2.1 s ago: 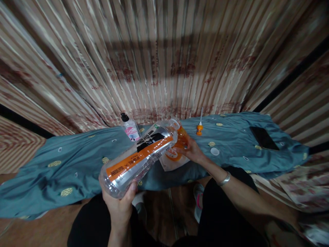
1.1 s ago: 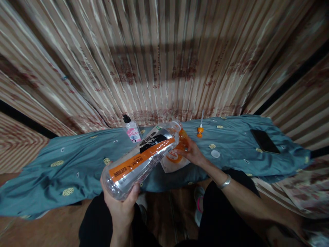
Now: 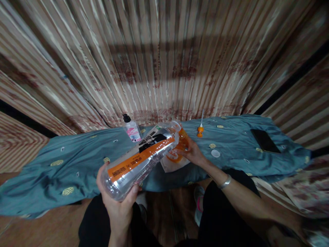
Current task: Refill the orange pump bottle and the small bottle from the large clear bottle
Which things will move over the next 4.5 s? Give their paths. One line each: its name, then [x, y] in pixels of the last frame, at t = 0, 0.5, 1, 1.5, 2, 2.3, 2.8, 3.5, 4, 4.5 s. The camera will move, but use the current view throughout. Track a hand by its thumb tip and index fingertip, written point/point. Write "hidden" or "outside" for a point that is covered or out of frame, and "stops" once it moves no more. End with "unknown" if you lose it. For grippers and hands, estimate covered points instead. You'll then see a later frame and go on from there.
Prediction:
left hand: [138, 179]/[108, 165] [138, 179]/[109, 165] [140, 182]/[108, 165] [140, 188]/[108, 164] [142, 184]/[108, 164] [142, 184]/[108, 163] [142, 181]/[108, 163] stops

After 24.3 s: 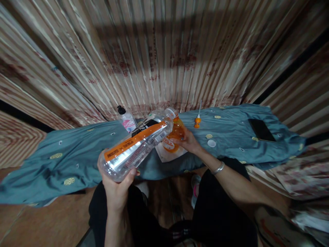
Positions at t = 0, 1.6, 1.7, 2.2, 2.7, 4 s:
large clear bottle with orange label: hidden [149, 143] [150, 142] [149, 143] [148, 143] [142, 137]

